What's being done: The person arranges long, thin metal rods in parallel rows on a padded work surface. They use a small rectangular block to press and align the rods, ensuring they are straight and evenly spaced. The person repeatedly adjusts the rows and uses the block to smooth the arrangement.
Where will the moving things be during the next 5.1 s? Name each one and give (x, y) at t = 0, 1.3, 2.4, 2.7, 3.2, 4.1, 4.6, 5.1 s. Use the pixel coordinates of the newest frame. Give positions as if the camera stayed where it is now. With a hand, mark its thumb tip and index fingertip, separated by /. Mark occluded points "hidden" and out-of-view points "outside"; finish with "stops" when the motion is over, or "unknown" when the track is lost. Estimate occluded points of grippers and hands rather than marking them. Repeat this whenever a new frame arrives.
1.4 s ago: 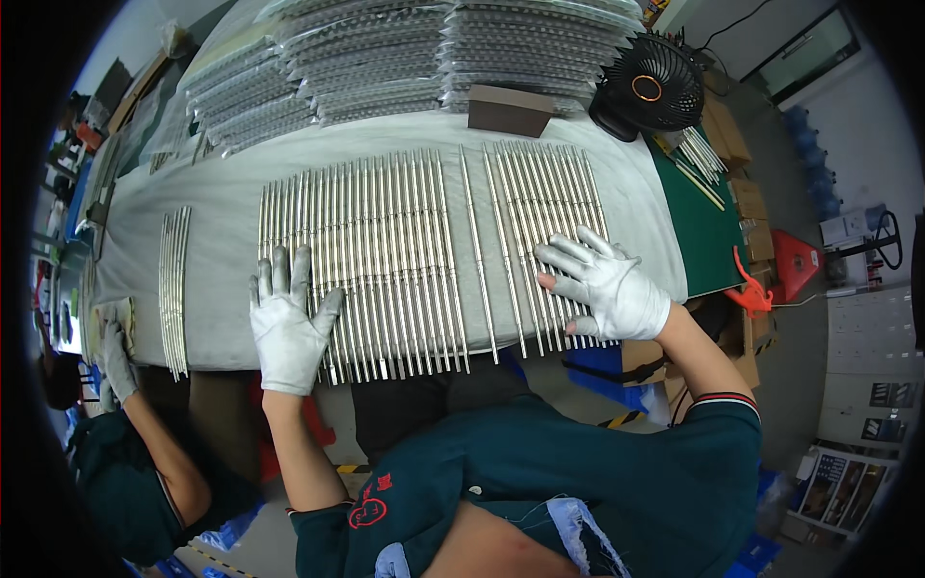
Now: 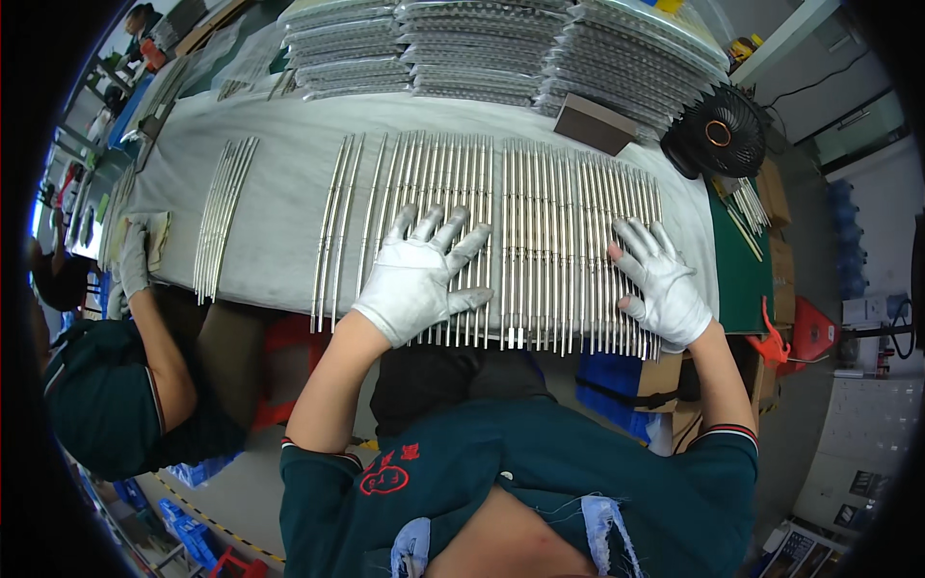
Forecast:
left hand: (475, 283)/(467, 214) (430, 165)/(426, 115) (545, 229)/(550, 171) (475, 224)/(481, 169) (402, 207)/(401, 159) stops

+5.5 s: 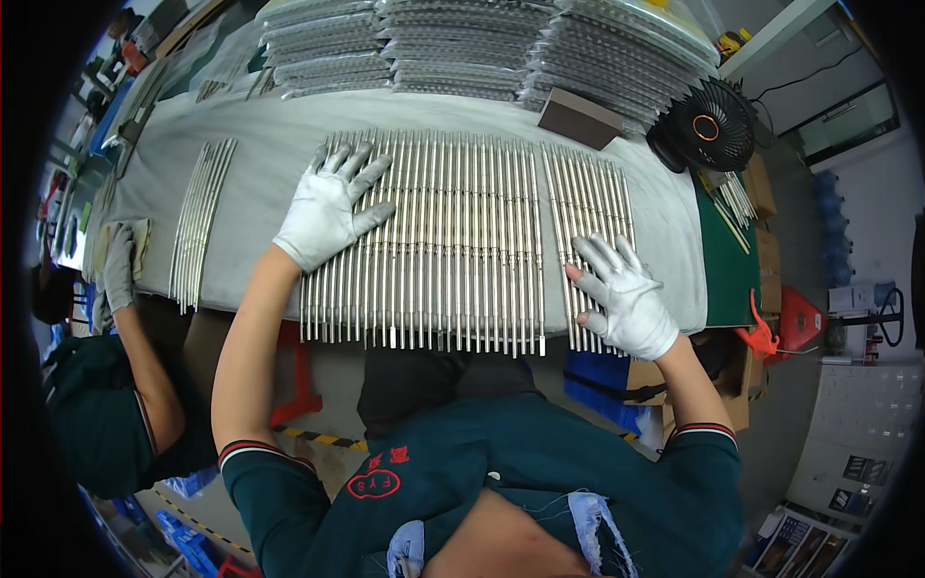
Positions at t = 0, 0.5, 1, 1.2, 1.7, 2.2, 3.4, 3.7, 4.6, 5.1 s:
row of thin metal rods: (465, 238) (467, 235) (472, 235) (478, 236) (479, 236) (501, 233) (496, 234) stops
brown rectangular block: (580, 118) (580, 118) (580, 118) (580, 118) (580, 118) (580, 118) (574, 158) (568, 165) (607, 173) (600, 195)
left hand: (389, 208)/(380, 158) (492, 313)/(491, 243) (560, 346)/(573, 279) (433, 267)/(414, 198) (358, 212)/(325, 193) (395, 216)/(359, 189) (513, 347)/(526, 300) (521, 370)/(534, 319) (523, 373)/(531, 317) (513, 355)/(525, 294)
right hand: (575, 320)/(570, 269) (570, 326)/(561, 266) (590, 234)/(589, 179) (610, 258)/(610, 203) (586, 273)/(584, 219) (581, 273)/(582, 220) (591, 182)/(592, 134) (593, 191)/(587, 139) (633, 206)/(636, 150) (615, 230)/(620, 170)

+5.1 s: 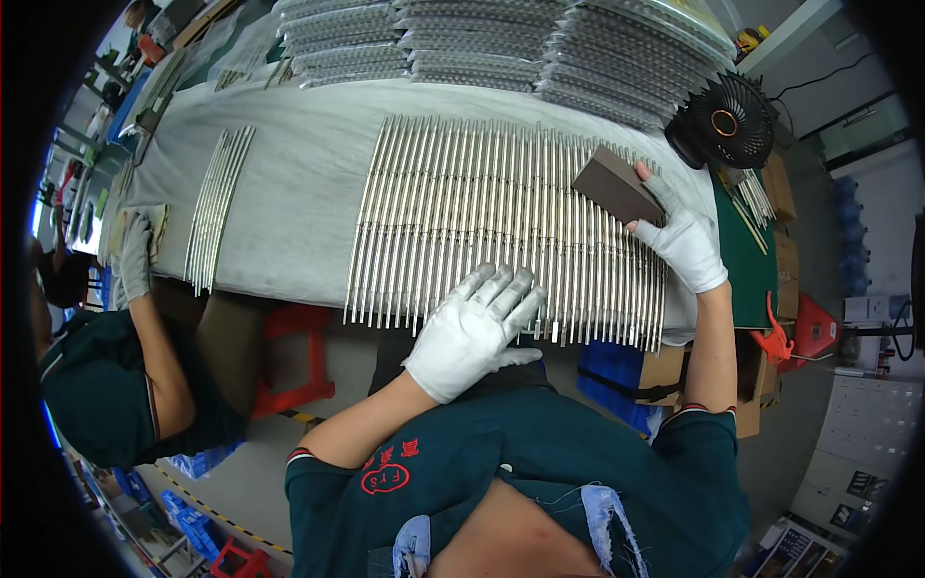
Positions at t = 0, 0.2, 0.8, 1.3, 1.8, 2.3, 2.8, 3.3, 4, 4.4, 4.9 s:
brown rectangular block: (617, 188) (618, 186) (519, 174) (544, 171) (518, 175) (507, 90) (529, 85) (567, 115) (616, 175) (615, 181) (583, 200)
left hand: (525, 347)/(539, 285) (499, 326)/(525, 277) (523, 354)/(527, 305) (526, 354)/(530, 306) (528, 356)/(535, 306) (530, 378)/(550, 297) (551, 363)/(562, 290) (540, 343)/(570, 284) (537, 339)/(561, 298) (554, 364)/(565, 321) (562, 367)/(568, 325)
right hand: (633, 224)/(638, 164) (635, 222)/(639, 165) (558, 197)/(526, 147) (569, 193)/(540, 144) (560, 196)/(527, 145) (527, 111)/(526, 65) (543, 105)/(535, 71) (583, 146)/(584, 90) (623, 211)/(634, 154) (626, 210)/(629, 155) (605, 221)/(576, 170)

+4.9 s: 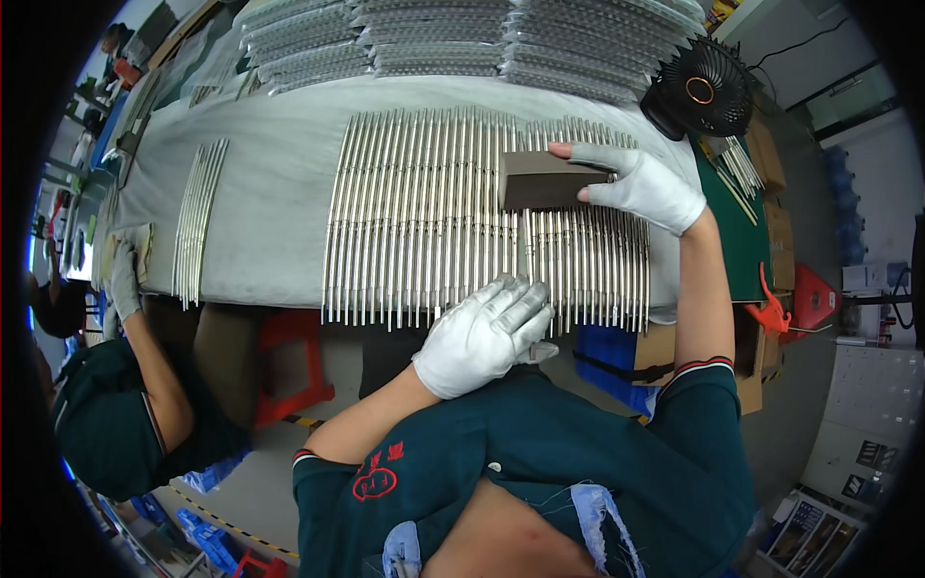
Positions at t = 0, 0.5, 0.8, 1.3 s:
brown rectangular block: (552, 181) (544, 162) (538, 165) (569, 194)
right hand: (578, 200)/(543, 150) (575, 180)/(542, 133) (581, 185)/(547, 136) (596, 212)/(563, 162)

